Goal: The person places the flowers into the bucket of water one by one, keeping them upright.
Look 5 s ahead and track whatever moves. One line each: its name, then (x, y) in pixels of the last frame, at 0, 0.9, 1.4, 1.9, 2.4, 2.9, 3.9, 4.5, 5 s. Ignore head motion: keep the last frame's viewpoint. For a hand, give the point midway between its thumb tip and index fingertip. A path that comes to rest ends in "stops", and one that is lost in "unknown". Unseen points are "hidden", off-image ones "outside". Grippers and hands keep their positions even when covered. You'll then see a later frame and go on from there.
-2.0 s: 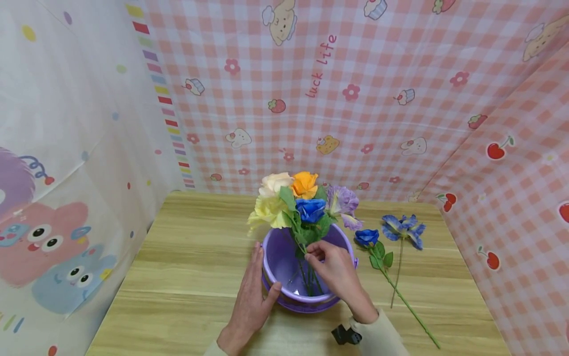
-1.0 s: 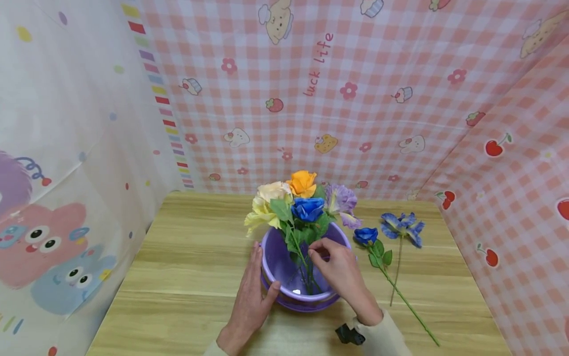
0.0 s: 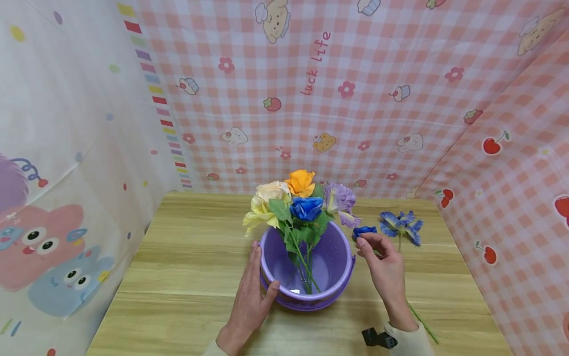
blue and yellow iris: (400, 229) (400, 229) (400, 229) (400, 229) (400, 229) (401, 229) (407, 226) (416, 220) (423, 209)
right hand: (355, 236) (403, 243) (403, 244) (398, 246) (395, 248) (393, 250) (394, 250) (401, 245) (403, 238)

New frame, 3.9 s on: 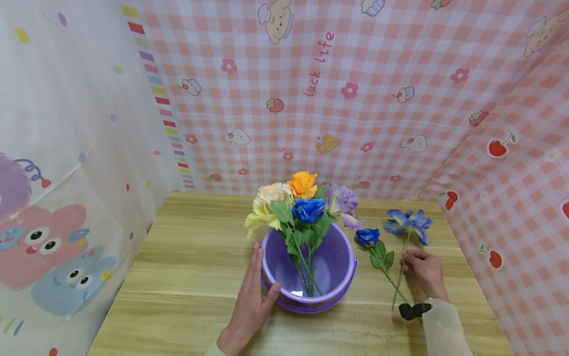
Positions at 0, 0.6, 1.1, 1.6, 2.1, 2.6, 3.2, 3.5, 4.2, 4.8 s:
blue and yellow iris: (410, 228) (420, 222) (428, 212) (436, 198) (441, 186) (441, 179) (417, 181) (396, 182) (346, 192) (334, 191)
right hand: (397, 252) (404, 248) (406, 241) (409, 231) (406, 224) (400, 219) (379, 219) (366, 221) (338, 226) (329, 223)

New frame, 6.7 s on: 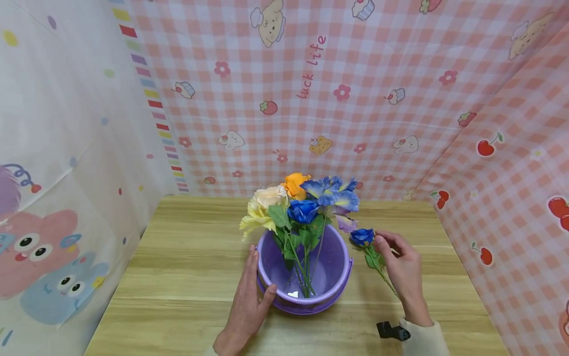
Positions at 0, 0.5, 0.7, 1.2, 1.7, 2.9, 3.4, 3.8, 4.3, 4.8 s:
blue rose with leafy stem: (367, 248) (367, 248) (367, 248) (367, 248) (367, 248) (368, 247) (369, 246) (374, 242) (385, 229) (395, 217)
right hand: (371, 233) (385, 240) (386, 244) (387, 254) (384, 264) (382, 277) (383, 277) (385, 275) (389, 264) (393, 253)

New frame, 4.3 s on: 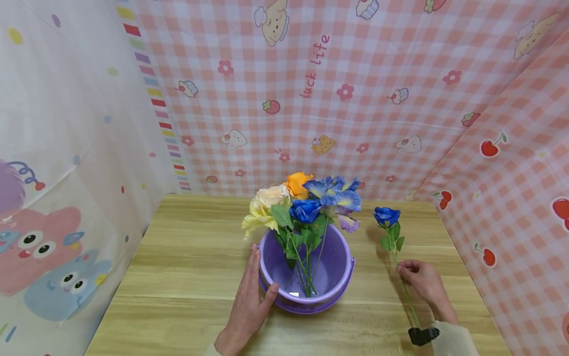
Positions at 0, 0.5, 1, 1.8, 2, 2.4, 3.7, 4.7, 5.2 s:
blue rose with leafy stem: (389, 229) (401, 217) (403, 210) (414, 190) (422, 183) (431, 170) (338, 181) (298, 198) (295, 203)
right hand: (391, 264) (395, 254) (392, 247) (389, 231) (389, 225) (386, 217) (325, 224) (301, 236) (300, 241)

